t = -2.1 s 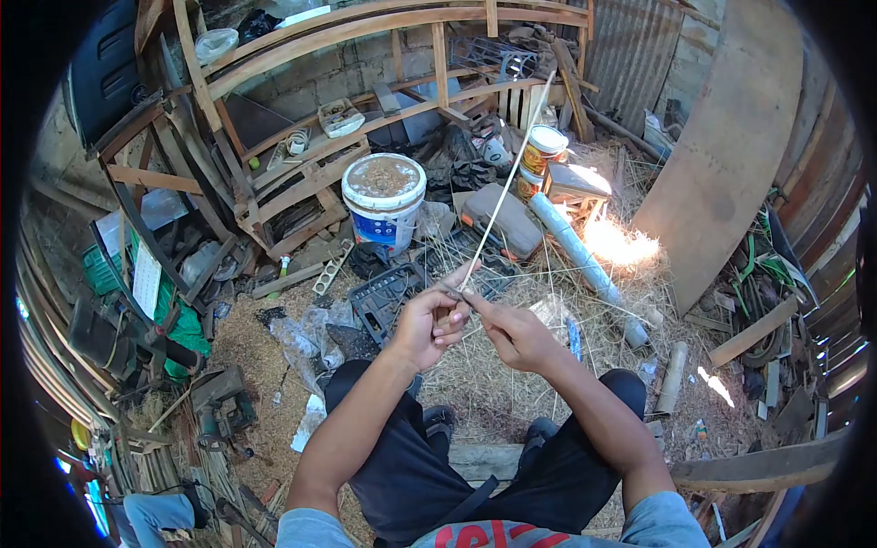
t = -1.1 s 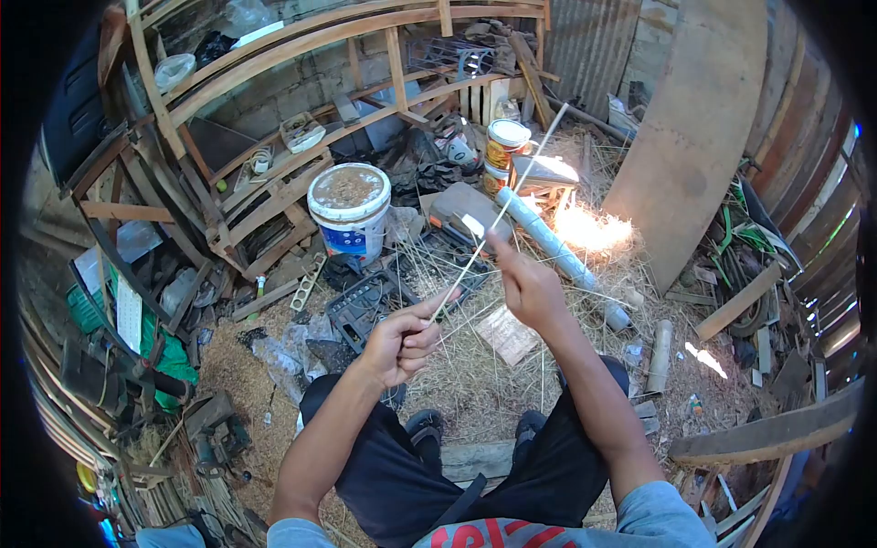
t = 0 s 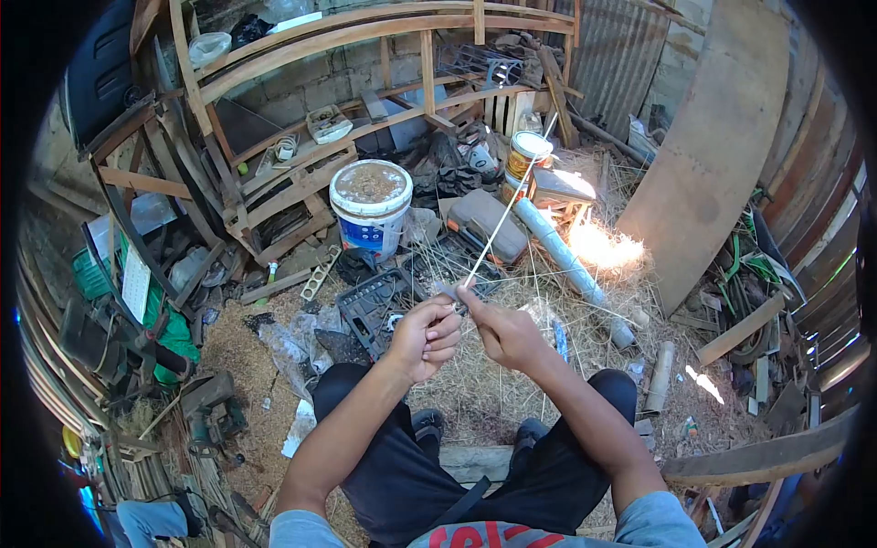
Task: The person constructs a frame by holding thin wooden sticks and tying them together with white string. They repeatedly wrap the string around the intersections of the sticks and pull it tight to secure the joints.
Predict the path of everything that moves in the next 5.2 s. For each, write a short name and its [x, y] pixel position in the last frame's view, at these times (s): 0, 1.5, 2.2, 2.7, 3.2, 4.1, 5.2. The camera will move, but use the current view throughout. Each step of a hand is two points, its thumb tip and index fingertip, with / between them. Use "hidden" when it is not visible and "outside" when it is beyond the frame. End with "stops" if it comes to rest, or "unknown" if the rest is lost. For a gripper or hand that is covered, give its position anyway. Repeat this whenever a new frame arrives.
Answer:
thin bamboo stick: [507, 211] [499, 218] [516, 221] [516, 257] [482, 286] [494, 172] [520, 238]
small knife: [466, 303] [527, 264] [488, 276] [552, 245] [581, 235] [508, 260] [529, 245]
left hand: [448, 311]/[467, 283] [440, 321]/[454, 289] [450, 321]/[468, 295] [428, 344]/[447, 318] [373, 363]/[392, 338] [422, 281]/[438, 248] [419, 327]/[444, 303]
right hand: [482, 323]/[466, 286] [529, 278]/[520, 250] [504, 301]/[489, 263] [553, 255]/[548, 223] [581, 239]/[580, 211] [504, 280]/[506, 244] [538, 268]/[534, 231]

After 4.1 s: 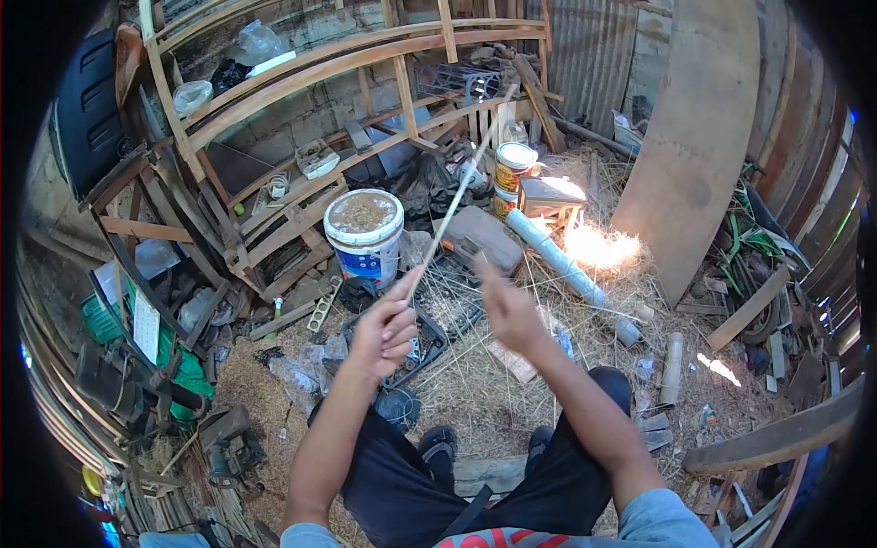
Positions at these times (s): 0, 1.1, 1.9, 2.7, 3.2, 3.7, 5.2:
thin bamboo stick: [460, 193] [495, 252] [468, 305] [488, 214] [494, 253] [511, 262] [475, 309]
small knife: [485, 275] [505, 258] [586, 220] [443, 302] [515, 254] [559, 255] [570, 253]
left hand: [402, 305]/[417, 272] [406, 348]/[430, 323] [372, 378]/[397, 355] [429, 307]/[440, 297] [421, 337]/[440, 313] [428, 347]/[451, 330] [456, 342]/[471, 328]
right hand: [483, 295]/[481, 260] [518, 280]/[508, 244] [586, 236]/[588, 205] [460, 327]/[446, 291] [512, 270]/[510, 239] [554, 238]/[542, 247] [553, 244]/[546, 240]

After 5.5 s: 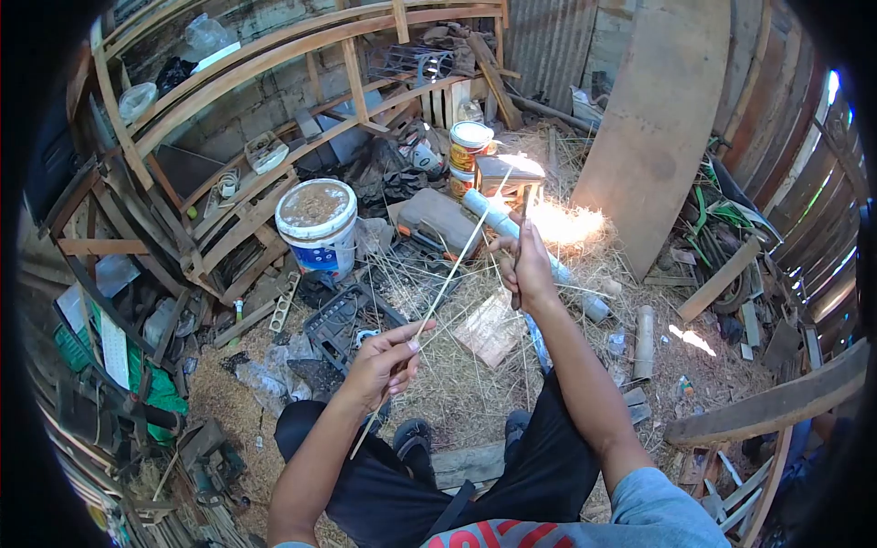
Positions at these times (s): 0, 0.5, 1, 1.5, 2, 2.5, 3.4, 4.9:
thin bamboo stick: [432, 308] [391, 304] [375, 311] [381, 308] [393, 308] [422, 342] [391, 308] [421, 349]
small knife: [523, 236] [459, 281] [442, 305] [402, 325] [410, 304] [518, 225] [400, 320] [550, 213]
left hand: [416, 343]/[430, 324] [386, 325]/[400, 311] [373, 319]/[387, 304] [375, 325]/[383, 293] [381, 334]/[395, 299] [408, 362]/[428, 331] [380, 330]/[393, 300] [401, 378]/[422, 347]
right hand: [527, 220]/[500, 225] [455, 294]/[444, 260] [436, 311]/[425, 287] [413, 339]/[387, 308] [425, 320]/[391, 288] [520, 230]/[512, 196] [426, 332]/[388, 306] [543, 220]/[540, 192]

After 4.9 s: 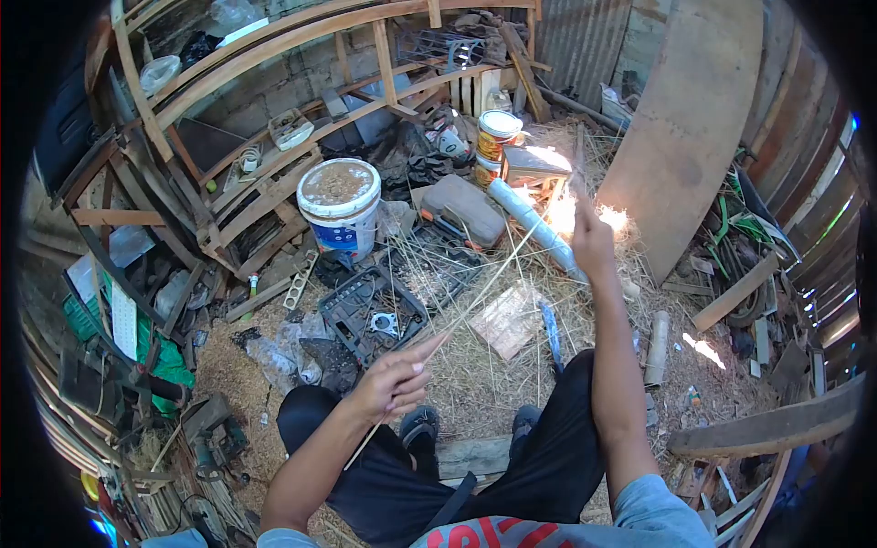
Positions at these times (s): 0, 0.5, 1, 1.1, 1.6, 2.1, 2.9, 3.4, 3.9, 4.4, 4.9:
thin bamboo stick: [444, 337] [420, 302] [419, 303] [418, 304] [437, 327] [435, 353] [416, 313] [418, 349] [418, 324] [423, 342] [431, 381]
small knife: [582, 208] [422, 317] [426, 307] [427, 304] [516, 228] [579, 217] [424, 321] [547, 228] [419, 340] [464, 279] [534, 227]
left hand: [421, 366]/[444, 335] [410, 319]/[423, 286] [408, 318]/[405, 315] [406, 321]/[414, 302] [414, 357]/[436, 324] [404, 390]/[425, 357] [398, 352]/[411, 316] [398, 394]/[415, 353] [397, 365]/[405, 342] [404, 390]/[418, 347] [403, 427]/[420, 390]
right hand: [574, 215]/[574, 187] [444, 335]/[409, 306] [454, 324]/[415, 292] [454, 319]/[418, 287] [518, 242]/[506, 209] [574, 215]/[574, 187] [447, 334]/[411, 307] [540, 229]/[540, 199] [444, 354]/[405, 327] [478, 298]/[454, 263] [535, 241]/[531, 221]

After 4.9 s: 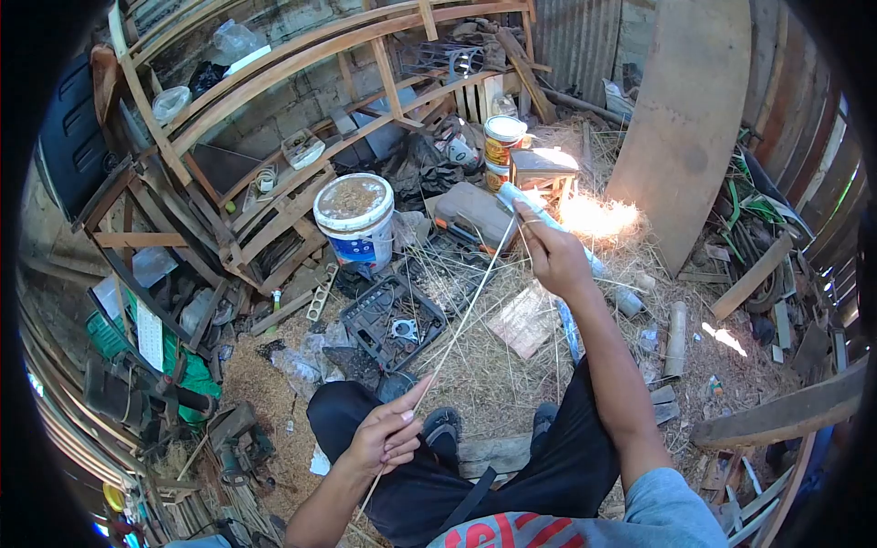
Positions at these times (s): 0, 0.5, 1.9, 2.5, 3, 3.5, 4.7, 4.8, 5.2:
thin bamboo stick: [437, 371] [418, 325] [409, 321] [409, 307] [415, 315] [427, 327] [406, 338] [404, 339] [395, 338]
small knife: [528, 222] [416, 352] [462, 259] [425, 345] [434, 341] [453, 287] [511, 309] [505, 311] [490, 325]
left hand: [410, 414]/[428, 381] [403, 375]/[418, 350] [403, 354]/[412, 310] [400, 345]/[410, 298] [407, 348]/[416, 307] [419, 363]/[430, 324] [395, 375]/[408, 337] [395, 371]/[409, 334] [388, 346]/[400, 307]
right hand: [529, 235]/[524, 216] [442, 365]/[405, 340] [473, 285]/[461, 254] [451, 359]/[411, 335] [455, 355]/[413, 327] [469, 311]/[441, 278] [509, 315]/[492, 304] [504, 313]/[491, 303] [488, 333]/[479, 326]

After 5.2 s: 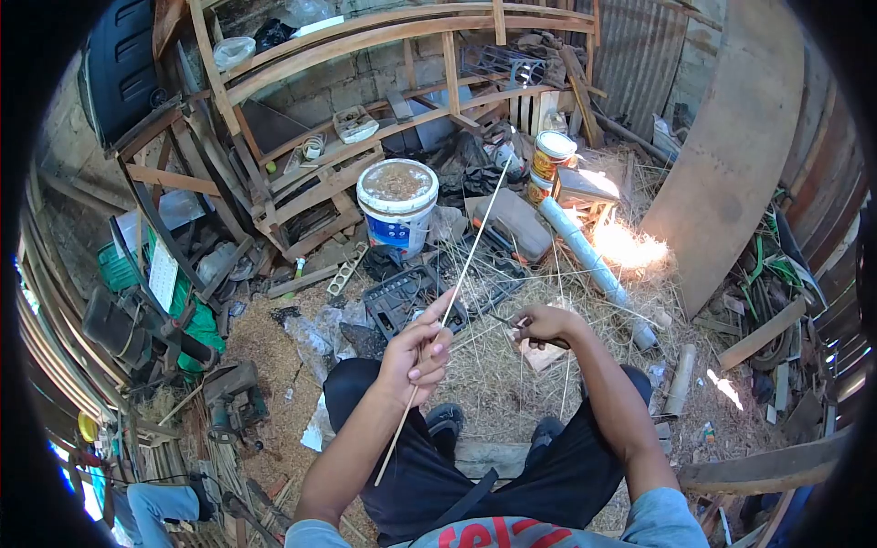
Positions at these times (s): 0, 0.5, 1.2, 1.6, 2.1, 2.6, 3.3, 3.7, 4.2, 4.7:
thin bamboo stick: [444, 322] [448, 270] [441, 276] [460, 284] [479, 302] [465, 289] [481, 302] [469, 288] stops
small knife: [521, 329] [520, 321] [503, 266] [471, 298] [516, 254] [473, 293] [515, 253] [477, 301] [471, 304] [480, 287]
left hand: [437, 328]/[453, 293] [440, 283]/[457, 249] [437, 284]/[449, 250] [453, 292]/[466, 263] [468, 316]/[485, 287] [458, 302]/[471, 271] [471, 320]/[488, 288] [459, 303]/[473, 270] [455, 303]/[469, 271] [462, 309]/[475, 277]
right hand: [518, 337]/[509, 328] [515, 336]/[508, 327] [506, 278]/[503, 259] [481, 320]/[463, 288] [516, 277]/[510, 238] [486, 313]/[471, 276] [520, 283]/[514, 240] [493, 324]/[471, 288] [487, 325]/[463, 292] [498, 308]/[479, 274]

